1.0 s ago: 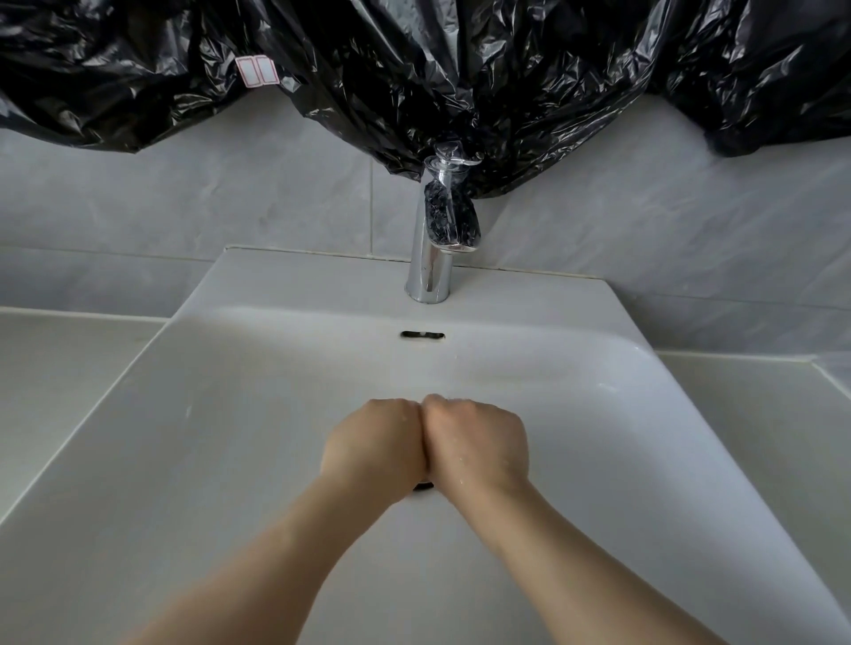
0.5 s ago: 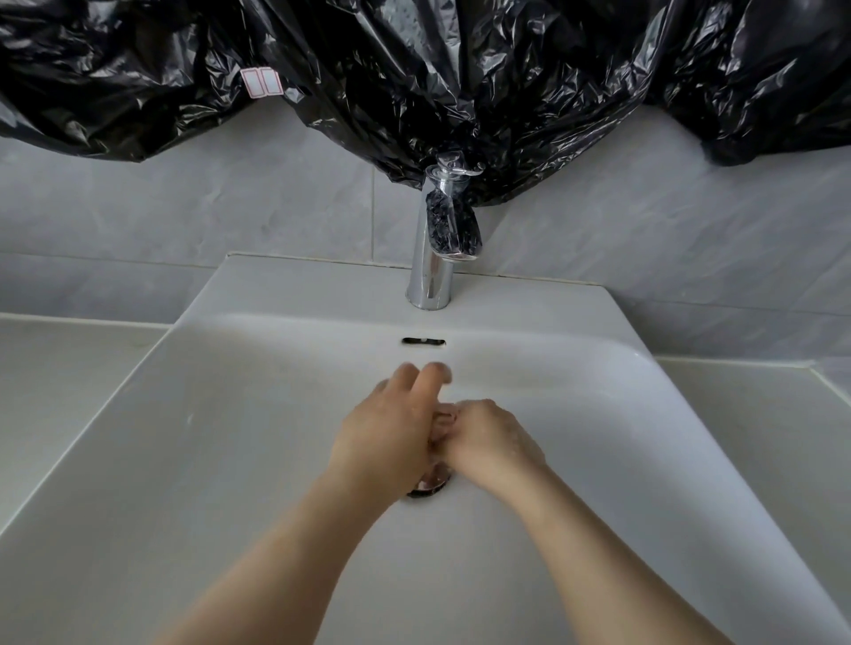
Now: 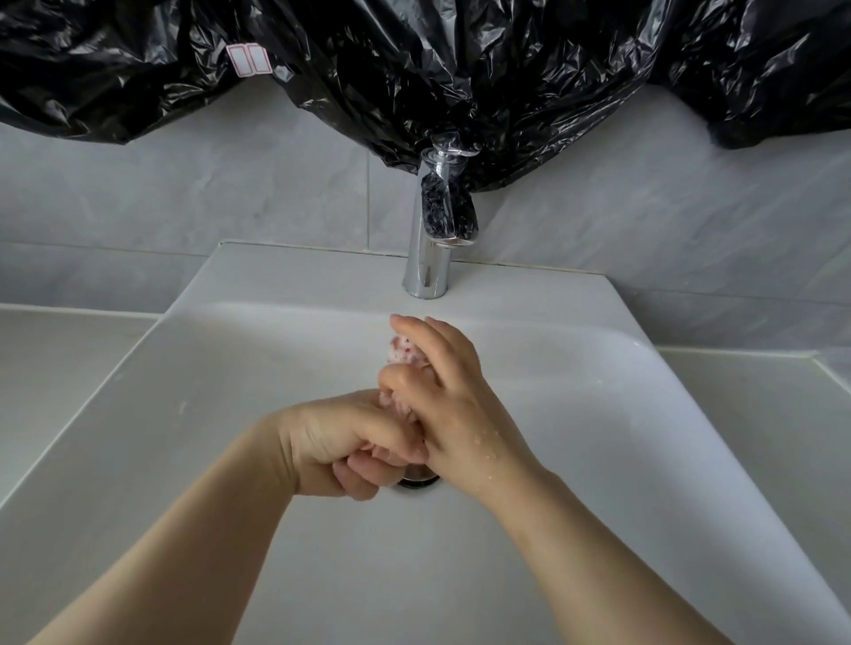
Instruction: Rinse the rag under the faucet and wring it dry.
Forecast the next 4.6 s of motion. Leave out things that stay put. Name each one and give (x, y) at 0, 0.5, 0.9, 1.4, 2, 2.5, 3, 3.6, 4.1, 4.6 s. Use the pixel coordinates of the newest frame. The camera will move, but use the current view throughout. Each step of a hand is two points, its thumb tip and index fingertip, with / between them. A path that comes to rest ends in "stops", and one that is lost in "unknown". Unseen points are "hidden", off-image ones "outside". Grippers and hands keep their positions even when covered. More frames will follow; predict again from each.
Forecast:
pink speckled rag: (404, 379) (418, 417) (425, 432) (429, 375) (399, 413) (415, 430) (435, 379) (414, 393) (433, 385) (427, 401)
left hand: (417, 457)/(385, 434) (403, 420)/(392, 428) (396, 387)/(389, 399) (445, 375)/(440, 360) (410, 467)/(403, 439) (401, 426)/(402, 427) (428, 374)/(434, 372) (414, 354)/(403, 297) (376, 373)/(371, 318) (337, 342)/(326, 290)
right hand: (400, 420)/(384, 385) (411, 442)/(427, 447) (377, 411)/(428, 434) (438, 343)/(438, 366) (403, 438)/(368, 369) (424, 439)/(430, 449) (458, 364)/(447, 362) (422, 387)/(433, 373) (520, 356)/(517, 317) (488, 380)/(478, 366)

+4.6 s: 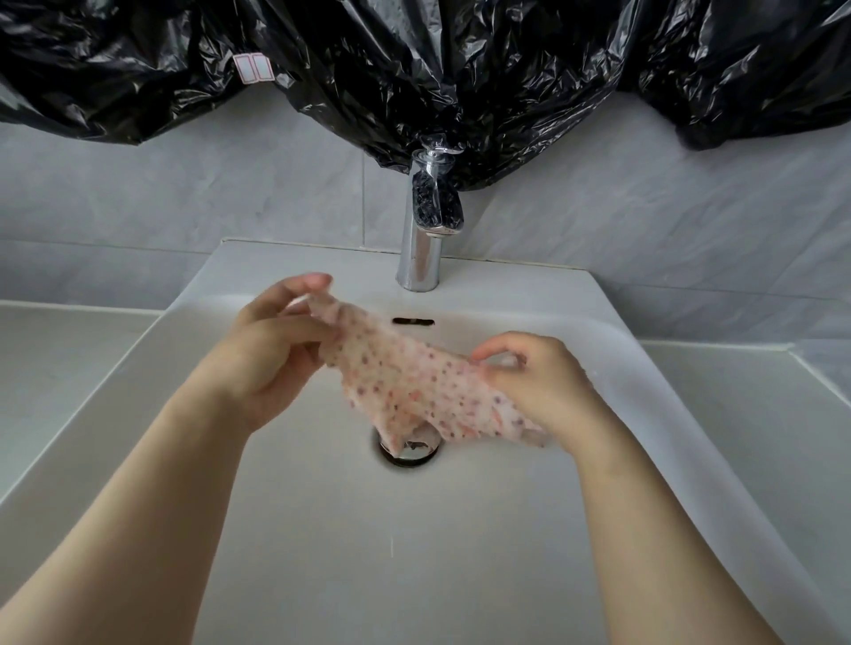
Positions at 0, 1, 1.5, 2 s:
pink speckled rag: (419, 382) (422, 378) (431, 361) (518, 316)
left hand: (336, 327)/(325, 279) (383, 332)/(374, 356) (404, 335)/(431, 321) (468, 289)/(479, 278)
right hand: (475, 363)/(466, 349) (487, 354)/(493, 356) (466, 330)/(456, 351) (558, 286)/(579, 243)

